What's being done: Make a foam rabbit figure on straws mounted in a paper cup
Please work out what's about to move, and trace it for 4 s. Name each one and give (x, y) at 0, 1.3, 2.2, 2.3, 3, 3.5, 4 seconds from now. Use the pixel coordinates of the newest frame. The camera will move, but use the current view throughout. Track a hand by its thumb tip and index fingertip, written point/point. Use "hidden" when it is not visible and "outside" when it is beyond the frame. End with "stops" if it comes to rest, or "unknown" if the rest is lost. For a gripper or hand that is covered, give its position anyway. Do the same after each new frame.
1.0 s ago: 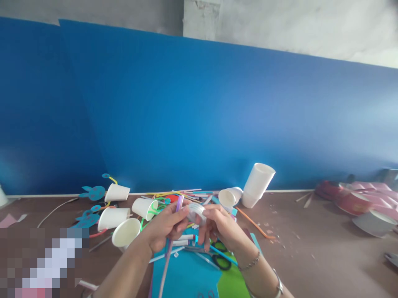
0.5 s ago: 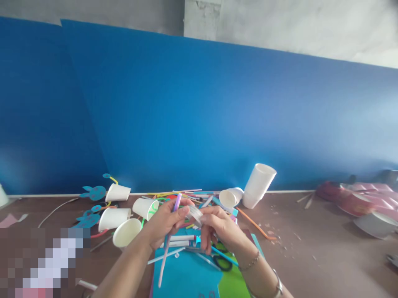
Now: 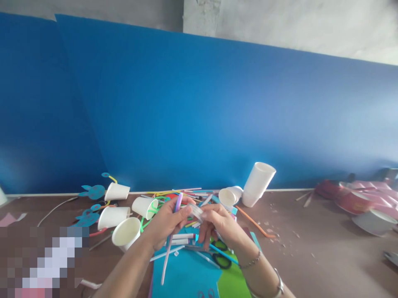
bundle of pink, purple and blue straws: (173, 223) (168, 220) (168, 220) (168, 220) (167, 219) (168, 213) (180, 209)
left hand: (194, 205)/(193, 204) (193, 206)/(192, 205) (193, 208)/(191, 206) (194, 208)/(192, 207) (192, 206)/(190, 204) (188, 203)/(187, 196) (189, 206)/(190, 206)
right hand: (201, 215)/(196, 225) (197, 219)/(190, 226) (198, 217)/(189, 225) (199, 218)/(189, 227) (193, 220)/(185, 221) (190, 216)/(191, 218) (189, 221)/(191, 223)

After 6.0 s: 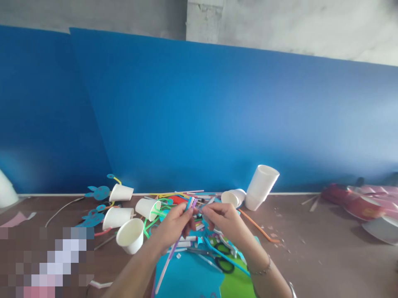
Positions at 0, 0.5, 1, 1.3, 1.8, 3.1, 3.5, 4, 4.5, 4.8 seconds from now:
bundle of pink, purple and blue straws: (183, 222) (196, 225) (195, 214) (194, 213) (195, 212) (197, 212) (195, 210) (196, 210) (194, 207) (193, 207)
clear tape roll: (206, 223) (214, 222) (211, 224) (208, 225) (206, 226) (206, 226) hidden hidden hidden hidden
left hand: (196, 206)/(196, 216) (209, 223)/(207, 231) (202, 211)/(200, 222) (199, 213)/(198, 224) (197, 215)/(198, 225) (196, 217)/(201, 221) (195, 214)/(197, 222) (192, 210)/(196, 214) (193, 205)/(194, 218) (196, 205)/(194, 217)
right hand: (202, 207)/(202, 222) (208, 200)/(204, 204) (206, 205)/(207, 219) (201, 208)/(200, 221) (198, 207)/(202, 226) (198, 207)/(201, 223) (199, 210)/(198, 219) (201, 212)/(197, 207) stops

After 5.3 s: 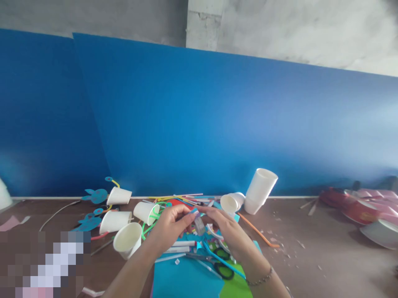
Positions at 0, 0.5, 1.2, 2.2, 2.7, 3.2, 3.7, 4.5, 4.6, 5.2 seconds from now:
bundle of pink, purple and blue straws: (190, 214) (190, 244) (193, 237) (185, 216) (183, 215) (185, 213) (189, 216) (185, 229) (185, 232) (194, 238)
clear tape roll: (199, 224) (201, 220) (202, 210) (200, 214) (199, 217) (205, 221) (208, 223) (214, 222) stops
left hand: (197, 213)/(194, 224) (212, 244)/(201, 259) (212, 237)/(200, 244) (195, 212)/(196, 216) (194, 205)/(192, 216) (192, 203)/(190, 214) (198, 208)/(197, 216) (200, 213)/(200, 213) (199, 213)/(197, 209) (203, 216)/(200, 216)
right hand: (208, 209)/(196, 209) (208, 211)/(200, 206) (202, 216)/(200, 197) (203, 221)/(196, 208) (203, 226)/(195, 212) (204, 226)/(201, 221) (207, 222)/(197, 220) (208, 216)/(204, 220) (207, 216)/(202, 218) (204, 214)/(200, 214)

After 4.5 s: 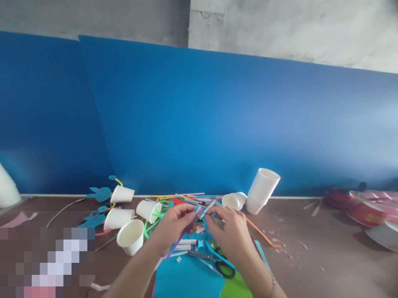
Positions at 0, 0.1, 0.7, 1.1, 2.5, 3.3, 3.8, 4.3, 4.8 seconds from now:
bundle of pink, purple and blue straws: (187, 228) (186, 230) (196, 237) (188, 232) (188, 229) (194, 208) (194, 212) (191, 235) (184, 220)
clear tape roll: (216, 221) (216, 220) (213, 222) (210, 220) (210, 222) (203, 220) (207, 223) stops
left hand: (202, 212)/(202, 212) (201, 212)/(199, 208) (205, 215)/(201, 215) (201, 213)/(201, 215) (199, 208)/(199, 216) (191, 212)/(197, 203) (192, 210)/(195, 218) (196, 206)/(197, 218) (199, 208)/(195, 216)
right hand: (209, 215)/(205, 219) (208, 215)/(203, 217) (205, 213)/(201, 213) (205, 217)/(201, 206) (200, 219)/(198, 211) (200, 224)/(194, 209) (204, 223)/(200, 213) (202, 224)/(196, 216) (199, 222)/(194, 221)

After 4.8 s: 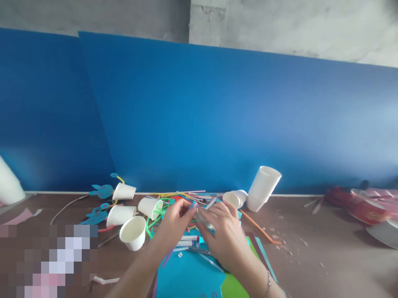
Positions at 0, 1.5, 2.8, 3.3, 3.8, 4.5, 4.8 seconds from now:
bundle of pink, purple and blue straws: (185, 217) (188, 227) (195, 225) (193, 237) (172, 233) (192, 230) (192, 229)
clear tape roll: (205, 221) (190, 241) (195, 246) (195, 238) (195, 229) stops
black-handled scissors: (210, 255) hidden (221, 246) (214, 239) (207, 231) hidden hidden
left hand: (200, 205)/(196, 212) (189, 228)/(192, 228) (196, 224)/(201, 227) (194, 223)/(206, 212) (185, 195)/(182, 216) (197, 202)/(201, 201) (199, 204)/(199, 206)

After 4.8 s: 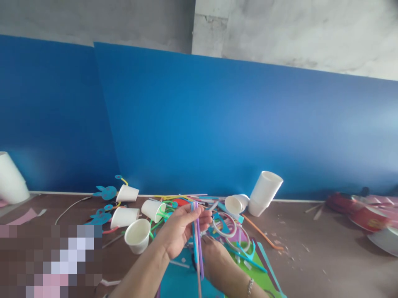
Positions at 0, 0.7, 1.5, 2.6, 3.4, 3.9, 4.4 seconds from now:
bundle of pink, purple and blue straws: (197, 232) (194, 228) (192, 231) (205, 223) (209, 215) (219, 203) (232, 201)
white paper cup: (137, 236) (137, 236) (137, 236) (137, 236) (137, 236) (140, 236) (177, 223)
left hand: (204, 207)/(203, 209) (198, 202)/(199, 203) (198, 204)/(197, 210) (203, 206)/(204, 209) (209, 218)/(207, 210) (147, 242)/(134, 215) (183, 231)/(169, 203)

